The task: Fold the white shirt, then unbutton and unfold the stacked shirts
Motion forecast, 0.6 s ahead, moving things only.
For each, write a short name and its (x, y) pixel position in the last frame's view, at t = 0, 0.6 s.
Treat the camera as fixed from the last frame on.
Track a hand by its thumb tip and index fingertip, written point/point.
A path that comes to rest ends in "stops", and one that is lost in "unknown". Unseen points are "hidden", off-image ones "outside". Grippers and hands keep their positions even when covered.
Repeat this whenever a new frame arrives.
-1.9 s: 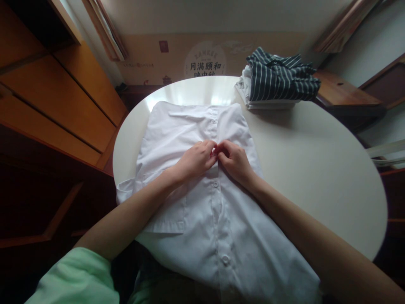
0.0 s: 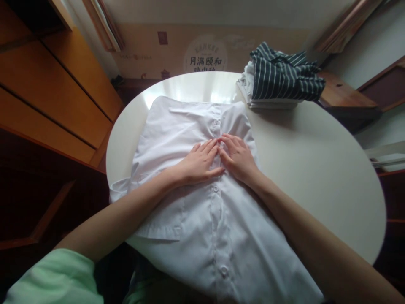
white button-up shirt: (206, 203) (193, 210)
left hand: (225, 170)/(224, 149) (154, 161)/(153, 155)
right hand: (221, 149)/(217, 141) (226, 154)/(224, 146)

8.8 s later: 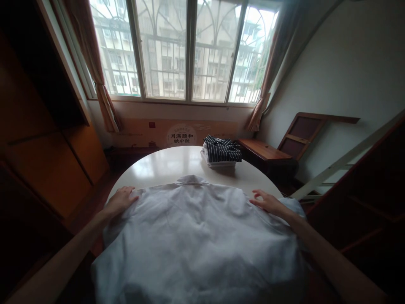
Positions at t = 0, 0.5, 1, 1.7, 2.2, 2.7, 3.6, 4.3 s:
white button-up shirt: (199, 243) (200, 230) (200, 232) (196, 231) (195, 232) (197, 227) (196, 217) (194, 208)
left hand: (138, 195)/(136, 192) (134, 178)/(133, 180) (164, 180)/(160, 173) (163, 182)/(160, 176) (157, 183)/(153, 177) (187, 174)/(183, 171) (179, 168)/(181, 168) (180, 164)/(181, 164)
right hand: (251, 199)/(251, 195) (262, 179)/(265, 184) (267, 188)/(268, 187) (225, 189)/(225, 184) (231, 185)/(232, 180) (233, 185)/(234, 181) (208, 168)/(207, 169) (207, 161)/(206, 164)

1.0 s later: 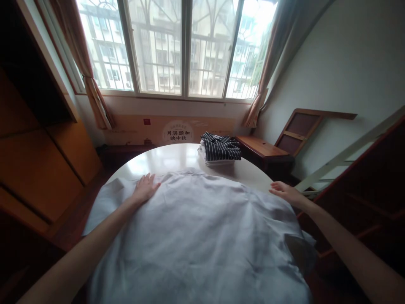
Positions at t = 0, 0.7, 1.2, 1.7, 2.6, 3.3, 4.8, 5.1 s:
white button-up shirt: (197, 238) (193, 237) (192, 237) (194, 231) (193, 221) (191, 211) stops
left hand: (158, 181)/(153, 174) (157, 184)/(154, 177) (150, 185)/(147, 178) (183, 174)/(179, 171) (175, 168)/(176, 168) (176, 163)/(177, 163) (190, 169)/(190, 166) unknown
right hand: (269, 189)/(269, 188) (224, 191)/(224, 185) (230, 186)/(231, 180) (233, 185)/(233, 181) (206, 167)/(205, 169) (204, 160)/(203, 163) (192, 169)/(190, 167) (192, 169)/(190, 167)

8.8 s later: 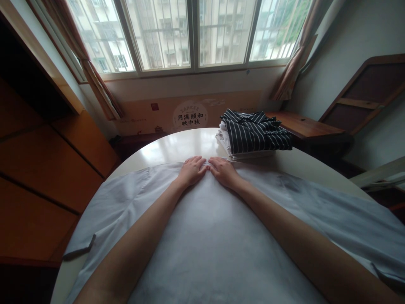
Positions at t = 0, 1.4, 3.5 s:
white button-up shirt: (208, 236) (200, 250) (223, 256)
right hand: (208, 166)/(207, 163) (212, 167)/(209, 165) (219, 175)/(216, 169)

